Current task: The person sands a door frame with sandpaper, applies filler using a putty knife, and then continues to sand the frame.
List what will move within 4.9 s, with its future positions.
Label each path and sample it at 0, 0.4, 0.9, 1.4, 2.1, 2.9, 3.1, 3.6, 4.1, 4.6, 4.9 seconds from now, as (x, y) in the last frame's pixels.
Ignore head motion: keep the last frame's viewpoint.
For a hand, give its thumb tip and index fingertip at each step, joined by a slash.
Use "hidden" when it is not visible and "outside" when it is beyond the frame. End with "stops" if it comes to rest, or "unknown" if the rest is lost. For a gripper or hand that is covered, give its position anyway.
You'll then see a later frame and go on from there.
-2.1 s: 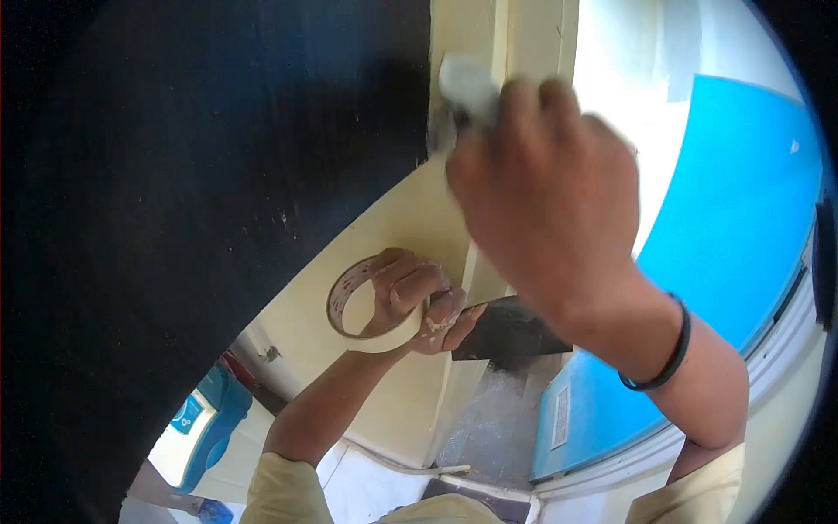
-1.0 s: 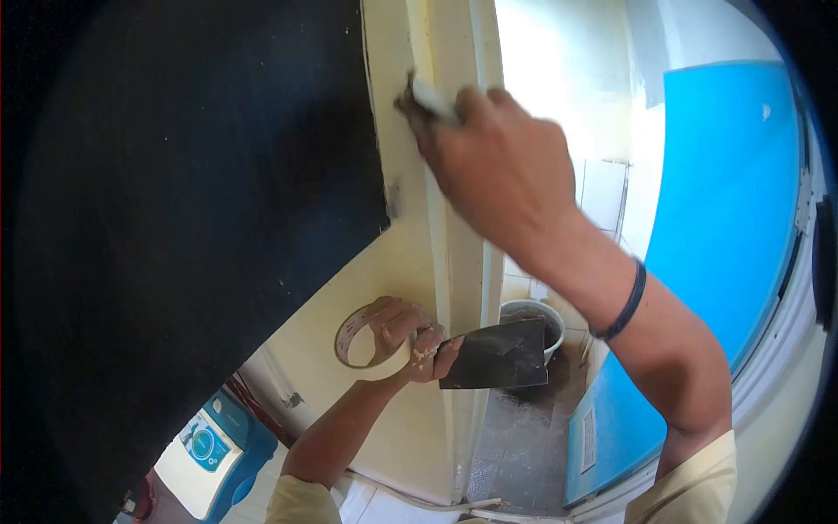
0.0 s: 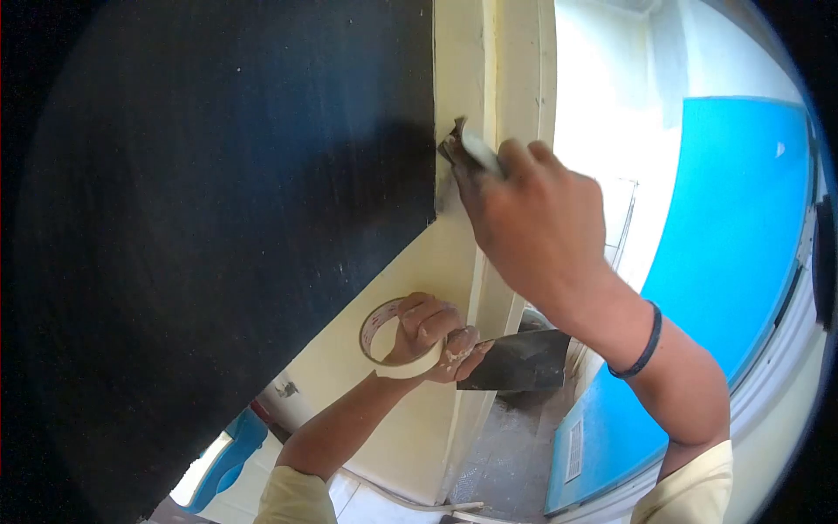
folded gray sandpaper: (474, 151) (468, 136) (463, 29) (575, 129) (671, 287) (719, 510) (720, 510) (720, 523) (718, 512) (674, 456) (677, 447)
wide black putty knife: (515, 362) (508, 358) (511, 359) (509, 360) (511, 358) (499, 352) (505, 352) (489, 350) (493, 352) (506, 355) (503, 352)
roll of masking tape: (399, 338) (394, 339) (395, 340) (393, 341) (384, 337) (374, 339) (385, 344) (364, 337) (365, 339) (384, 345) (376, 337)
left hand: (480, 342)/(465, 344) (476, 342)/(455, 346) (476, 341)/(455, 347) (475, 339)/(456, 349) (449, 339)/(439, 342) (444, 331)/(429, 326) (451, 332)/(436, 326) (431, 330)/(413, 320) (436, 334)/(421, 325) (460, 337)/(440, 331) (451, 332)/(435, 329)
right hand: (487, 188)/(490, 197) (502, 159)/(504, 170) (478, 53)/(501, 50) outside (690, 259)/(660, 242) outside outside outside outside (704, 468)/(652, 456) (693, 447)/(668, 444)

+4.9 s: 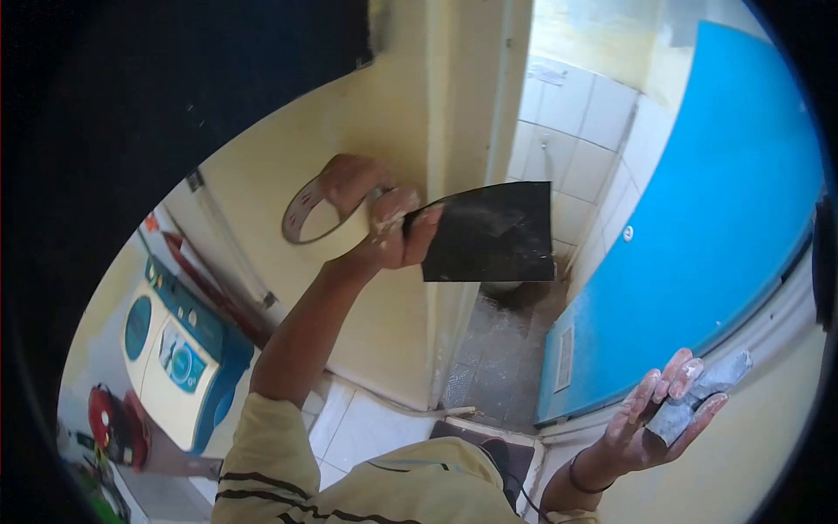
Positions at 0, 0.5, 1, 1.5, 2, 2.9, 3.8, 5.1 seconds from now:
folded gray sandpaper: (700, 393) (691, 351) (619, 338) (612, 319) (500, 408) (594, 416) (549, 458) outside
wide black putty knife: (487, 233) (486, 236) (376, 315) (340, 392) (306, 439) (294, 420) (286, 434) (292, 431)
roll of masking tape: (323, 216) (325, 230) (276, 375) (287, 466) (286, 514) (271, 502) stops
left hand: (419, 206)/(397, 201) (414, 219)/(394, 213) (321, 338)/(309, 341) (310, 426)/(308, 431) (293, 473)/(288, 481) (278, 454)/(278, 462) (277, 470)/(272, 474) (281, 463)/(281, 471)
right hand: (720, 398)/(691, 386) (708, 346)/(691, 325) (636, 331)/(622, 314) (637, 341)/(579, 392) (571, 405)/(513, 478) (612, 448)/(570, 495) (591, 502)/(527, 523) outside

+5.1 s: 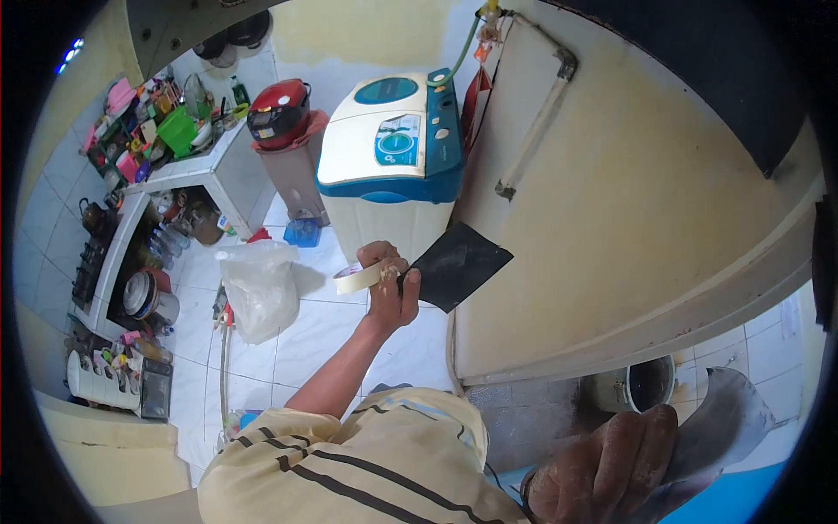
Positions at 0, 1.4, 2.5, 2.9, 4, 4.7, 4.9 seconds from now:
folded gray sandpaper: (714, 432) hidden hidden hidden (694, 518) (676, 477) (669, 454)
wide black putty knife: (456, 266) (469, 261) (495, 250) (452, 239) (495, 269) (468, 276) (438, 272)
roll of masking tape: (357, 276) (379, 262) (403, 245) (361, 252) (411, 258) (372, 265) (342, 268)
left hand: (415, 268)/(407, 271) (429, 260)/(422, 259) (453, 247)/(449, 244) (414, 244)/(407, 245) (458, 263)/(450, 261) (428, 269)/(421, 268) (396, 268)/(390, 267)

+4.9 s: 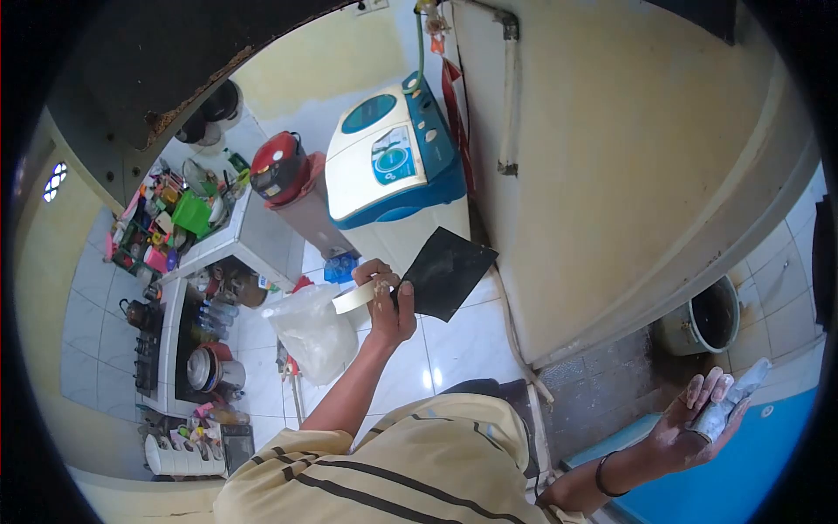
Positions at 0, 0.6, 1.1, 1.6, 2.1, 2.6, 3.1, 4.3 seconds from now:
folded gray sandpaper: (728, 403) (695, 456) (620, 376) (606, 346) (616, 335) (615, 331) (568, 360) (598, 343)
wide black putty knife: (445, 274) (494, 259) (503, 226) (524, 208) (513, 206) (478, 259) (403, 282) (420, 285)
roll of masking tape: (355, 296) (406, 254) (443, 206) (459, 188) (474, 172) (458, 219) hidden hidden
left hand: (405, 282)/(398, 283) (454, 257)/(448, 244) (473, 211)/(473, 196) (490, 187)/(494, 181) (487, 184)/(487, 182) (473, 235)/(463, 238) (410, 260)/(405, 264) (420, 272)/(409, 268)
right hand: (730, 410)/(743, 379) (705, 471)/(721, 432) (622, 371)/(628, 355) (602, 339)/(599, 330) (614, 327)/(594, 321) (609, 329)/(596, 322) (563, 356)/(555, 350) (592, 340)/(583, 335)

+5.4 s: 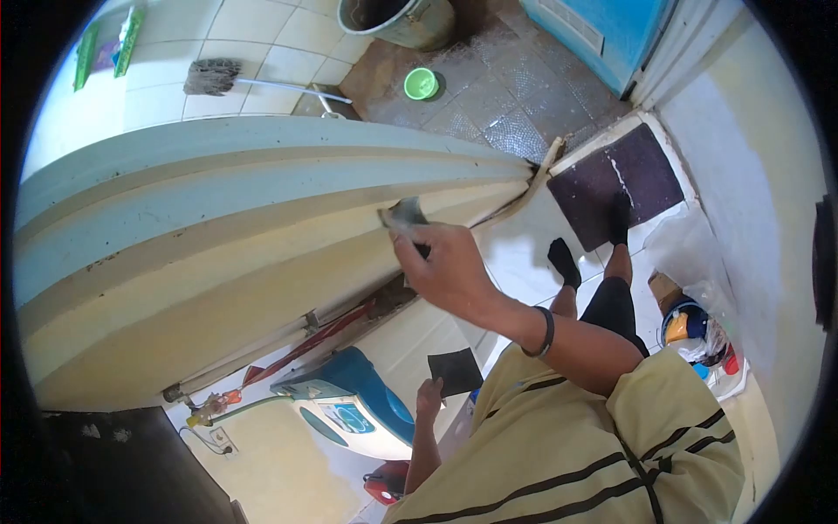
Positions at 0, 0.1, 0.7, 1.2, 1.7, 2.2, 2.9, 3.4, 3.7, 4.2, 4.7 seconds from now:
folded gray sandpaper: (405, 219) (395, 222) (367, 228) (323, 236) (313, 246) (300, 251) (224, 274) (219, 290) (200, 295) (177, 292) (285, 246)
left hand: (440, 378)/(438, 388) (441, 379)/(438, 387) (441, 376)/(440, 386) (441, 376)/(442, 387) (443, 374)/(444, 383) (443, 372)/(445, 383) (449, 374)/(451, 384) stops
right hand: (399, 239)/(403, 246) (393, 244)/(396, 251) (366, 264)/(359, 251) (326, 270)/(324, 262) (310, 273)/(314, 270) (292, 282)/(312, 286) (220, 311)/(230, 295) (217, 327)/(224, 307) (193, 330)/(223, 324) (186, 341)/(215, 345) (283, 287)/(304, 295)

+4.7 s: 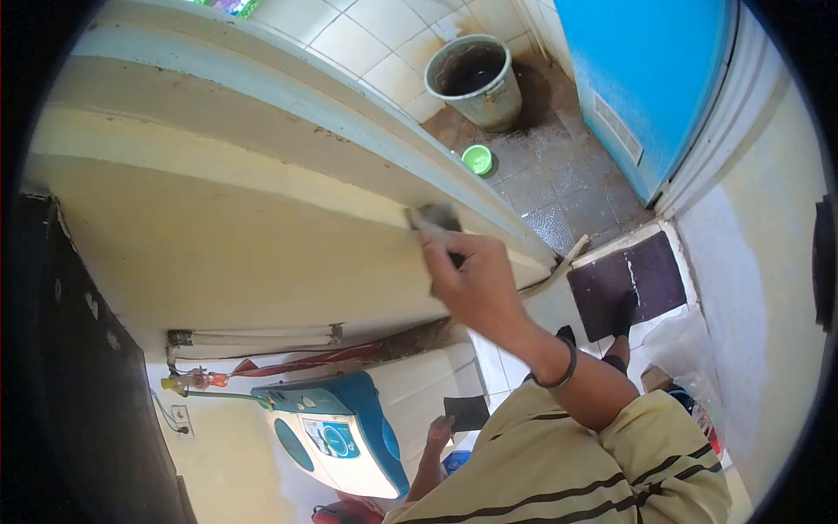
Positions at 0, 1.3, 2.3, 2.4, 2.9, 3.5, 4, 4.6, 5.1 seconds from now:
folded gray sandpaper: (436, 221) (482, 264) (490, 266) (491, 262) (490, 265) (487, 261) (495, 250) (495, 248) (481, 249)
left hand: (452, 415)/(452, 427) (449, 428)/(447, 438) (444, 427)/(442, 436) (443, 426)/(442, 436) (443, 426)/(440, 434) (442, 428)/(438, 438) (442, 421)/(440, 431) stops
right hand: (426, 249)/(427, 266) (493, 280)/(491, 242) (480, 277)/(482, 261) (485, 273)/(483, 268) (481, 277)/(481, 255) (476, 267)/(480, 260) (489, 258)/(487, 261) (489, 252)/(490, 268) (483, 257)/(479, 265)

